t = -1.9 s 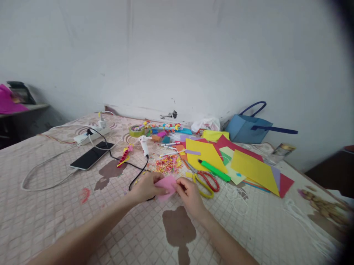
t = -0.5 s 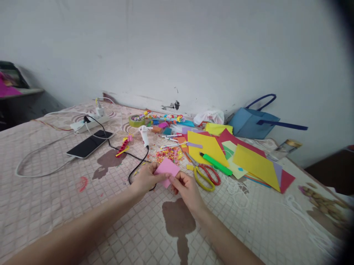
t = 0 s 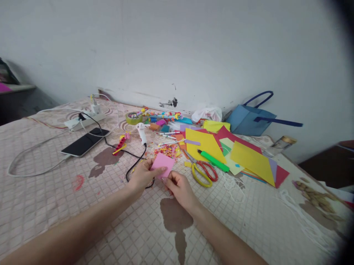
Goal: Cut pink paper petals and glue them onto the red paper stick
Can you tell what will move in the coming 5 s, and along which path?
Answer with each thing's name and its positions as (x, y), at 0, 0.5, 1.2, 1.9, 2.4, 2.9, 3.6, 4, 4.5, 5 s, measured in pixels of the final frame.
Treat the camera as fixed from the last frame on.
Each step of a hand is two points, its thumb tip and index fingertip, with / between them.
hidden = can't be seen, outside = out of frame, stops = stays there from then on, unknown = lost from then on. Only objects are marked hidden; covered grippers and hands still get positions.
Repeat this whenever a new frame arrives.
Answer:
pink paper piece: (163, 166) (165, 168) (165, 172) (161, 154) (153, 150) (148, 145) stops
red and yellow scissors: (200, 169) (200, 169) (200, 169) (199, 164) (179, 182) (171, 195) stops
left hand: (168, 169)/(164, 166) (169, 171)/(166, 170) (171, 175)/(165, 177) (162, 153)/(163, 154) (154, 150)/(155, 151) (148, 146)/(148, 146) (147, 145)/(148, 144) (147, 146)/(146, 145) (148, 146)/(146, 145) (154, 149)/(153, 147)
right hand: (163, 177)/(167, 186) (168, 174)/(172, 182) (188, 163)/(186, 172) (200, 165)/(204, 167) (187, 179)/(172, 184) (181, 180)/(157, 201) (180, 180)/(158, 202) (180, 179)/(158, 201) stops

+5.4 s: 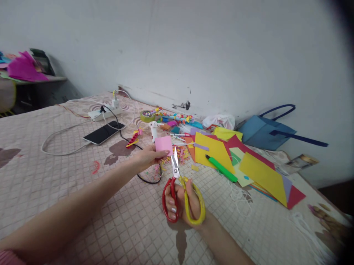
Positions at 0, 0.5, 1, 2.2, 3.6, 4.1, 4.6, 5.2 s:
pink paper piece: (164, 145) (163, 145) (163, 145) (167, 148) (166, 153) (165, 153) (167, 156) (167, 159)
left hand: (169, 153)/(169, 151) (170, 154)/(168, 151) (169, 154)/(167, 152) (169, 154)/(168, 156) (170, 152)/(171, 155) (167, 153)/(169, 153) (169, 157)/(169, 159) (170, 159)/(169, 163)

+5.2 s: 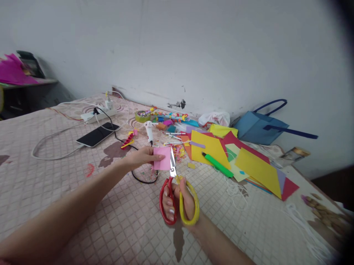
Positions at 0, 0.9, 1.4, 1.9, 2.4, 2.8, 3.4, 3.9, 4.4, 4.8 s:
pink paper piece: (162, 158) (162, 159) (165, 161) (165, 161) (165, 158) (166, 162) (171, 178) (170, 178) (169, 166) (180, 168)
pink paper piece: hidden hidden hidden hidden hidden hidden (173, 169) (175, 168) (205, 158) (206, 159)
red and yellow scissors: (176, 189) (194, 174) (207, 169) stops
green utility knife: (217, 166) (217, 166) (217, 166) (218, 160) (224, 156) (222, 157) (226, 162) stops
left hand: (165, 158)/(164, 162) (164, 160)/(162, 164) (167, 161)/(163, 166) (167, 161)/(162, 166) (167, 159)/(164, 164) (169, 162)/(162, 168) (172, 176)/(171, 169) (175, 176)/(174, 169) (172, 162)/(169, 163) (175, 173)/(179, 175)
right hand: (184, 177)/(168, 195) (191, 167)/(186, 177) (212, 164)/(212, 163) (220, 162)/(220, 162) (221, 158)/(217, 159) (219, 156)/(221, 150) (175, 169)/(179, 176) (176, 166)/(183, 175) (207, 153)/(204, 158) (182, 165)/(182, 171)

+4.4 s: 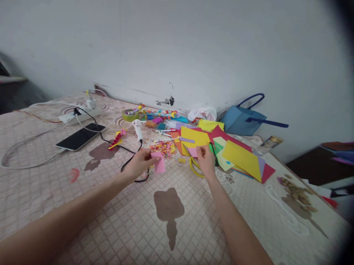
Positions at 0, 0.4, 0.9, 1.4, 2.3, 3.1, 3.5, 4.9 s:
pink paper piece: (159, 163) (169, 164) (165, 166) (163, 169) (166, 169) (164, 173) (164, 176) (167, 164)
left hand: (161, 159)/(159, 160) (165, 169)/(169, 170) (166, 169)/(163, 168) (166, 172)/(163, 161) (168, 170)/(163, 172) (168, 167)/(161, 171) (168, 170)/(162, 174) (168, 170)/(161, 174)
right hand: (195, 147)/(193, 152) (171, 161)/(172, 167) (169, 165)/(169, 169) (169, 165)/(167, 172) (174, 163)/(169, 170) (173, 163)/(167, 172) (168, 170)/(170, 175) (171, 165)/(173, 171)

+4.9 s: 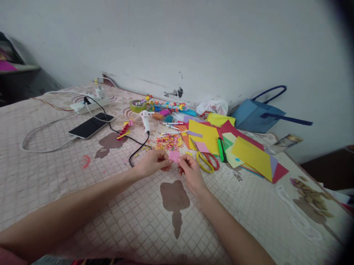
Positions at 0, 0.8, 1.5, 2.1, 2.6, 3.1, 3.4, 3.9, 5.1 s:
pink paper piece: (174, 156) (171, 169) (170, 164) (170, 150) (170, 152) (169, 152) (167, 150) (167, 149) (160, 139)
red and yellow scissors: (205, 160) (205, 160) (205, 160) (205, 160) (203, 158) (204, 149) (202, 153) (202, 157) (179, 179)
left hand: (176, 162)/(168, 166) (174, 164)/(170, 169) (173, 156)/(169, 160) (171, 153)/(165, 154) (170, 153)/(165, 154) (170, 152)/(164, 153) (169, 150)/(163, 152) (168, 148)/(163, 150) (160, 138)/(156, 142)
right hand: (179, 158)/(180, 164) (174, 164)/(175, 167) (177, 159)/(177, 163) (188, 157)/(190, 158) (203, 159)/(209, 159) (205, 149)/(204, 151) (200, 150)/(197, 153) (208, 146)/(192, 153) (186, 164)/(166, 183)

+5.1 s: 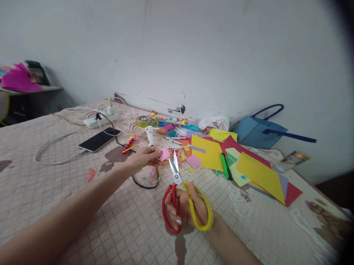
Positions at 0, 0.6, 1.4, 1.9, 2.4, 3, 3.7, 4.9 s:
pink paper piece: (164, 154) (165, 159) (164, 159) (162, 160) (164, 164) (163, 163) (166, 164) (187, 171)
red and yellow scissors: (183, 197) (181, 197) (180, 200) (178, 203) (178, 202) (179, 202) (199, 174) (210, 170)
left hand: (164, 153)/(160, 156) (167, 162)/(164, 163) (166, 161)/(162, 164) (164, 163)/(160, 165) (165, 167)/(161, 169) (164, 166)/(160, 168) (167, 166)/(163, 168) (175, 173)/(174, 171)
right hand: (190, 181)/(169, 201) (187, 183)/(168, 202) (187, 185)/(172, 205) (184, 190)/(171, 208) (184, 188)/(169, 207) (184, 189)/(170, 207) (192, 173)/(196, 175) (194, 170)/(191, 171)

